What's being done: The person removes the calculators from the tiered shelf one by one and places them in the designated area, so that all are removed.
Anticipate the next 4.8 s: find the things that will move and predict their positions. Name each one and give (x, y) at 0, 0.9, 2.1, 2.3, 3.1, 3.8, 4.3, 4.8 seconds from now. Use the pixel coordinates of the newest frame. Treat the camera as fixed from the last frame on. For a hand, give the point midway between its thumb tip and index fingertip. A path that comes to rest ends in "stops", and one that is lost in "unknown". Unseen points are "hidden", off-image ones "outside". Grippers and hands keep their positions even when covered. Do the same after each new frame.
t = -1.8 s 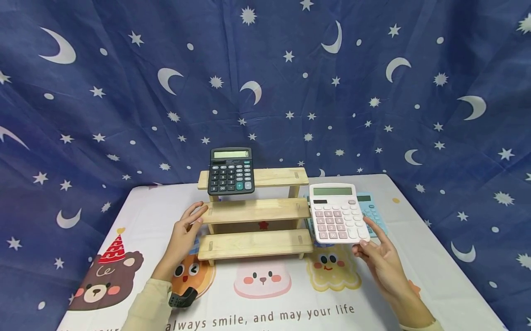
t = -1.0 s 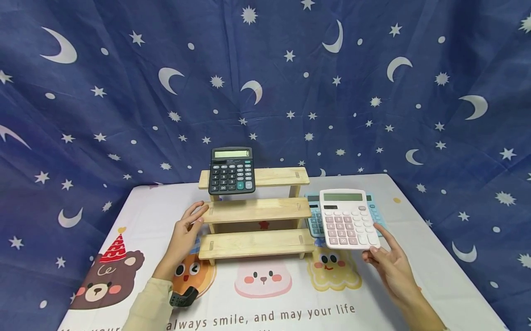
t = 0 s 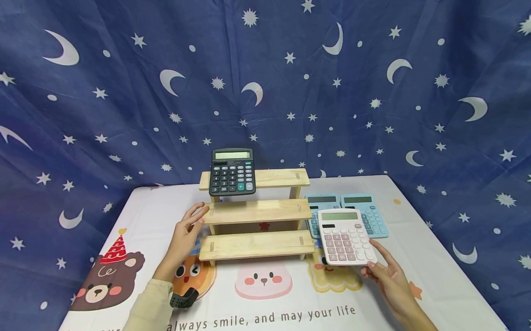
pink and white calculator: (346, 237) (340, 252) (342, 252) (341, 251) (341, 256) stops
right hand: (367, 250) (361, 262) (364, 261) (363, 261) (364, 264) (370, 259) (365, 252) (359, 246)

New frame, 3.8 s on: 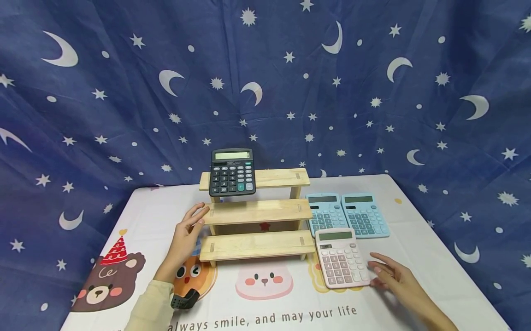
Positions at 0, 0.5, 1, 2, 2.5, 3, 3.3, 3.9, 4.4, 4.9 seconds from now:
right hand: (371, 259) (366, 252) (360, 246) (332, 232) (316, 224) (298, 215) (291, 210) (275, 200) (265, 196) (258, 189)

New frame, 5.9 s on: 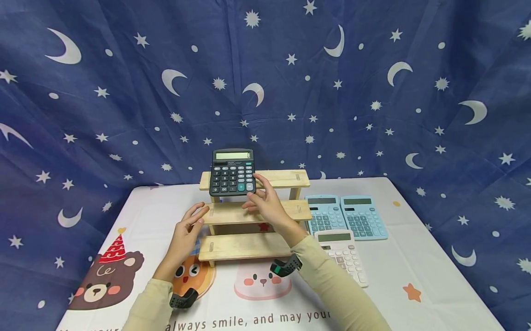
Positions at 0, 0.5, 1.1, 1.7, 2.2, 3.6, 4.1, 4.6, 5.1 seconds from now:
black calculator: (232, 172) (233, 172) (233, 172) (236, 176) (242, 181) (261, 189) (270, 192) (282, 193) (291, 197)
right hand: (250, 182) (249, 182) (249, 181) (253, 186) (260, 191) (281, 199) (292, 203) (303, 206) (313, 210)

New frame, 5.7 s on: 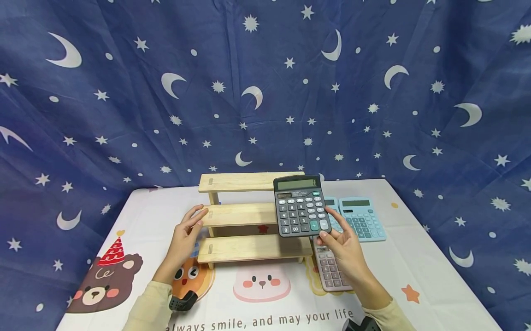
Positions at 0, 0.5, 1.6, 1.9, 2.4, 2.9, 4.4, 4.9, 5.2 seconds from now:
black calculator: (301, 206) (313, 212) (339, 227) (347, 230) (362, 236) (373, 244) (384, 257) stops
right hand: (322, 219) (333, 226) (362, 238) (371, 243) (385, 250) (396, 257) (406, 269) stops

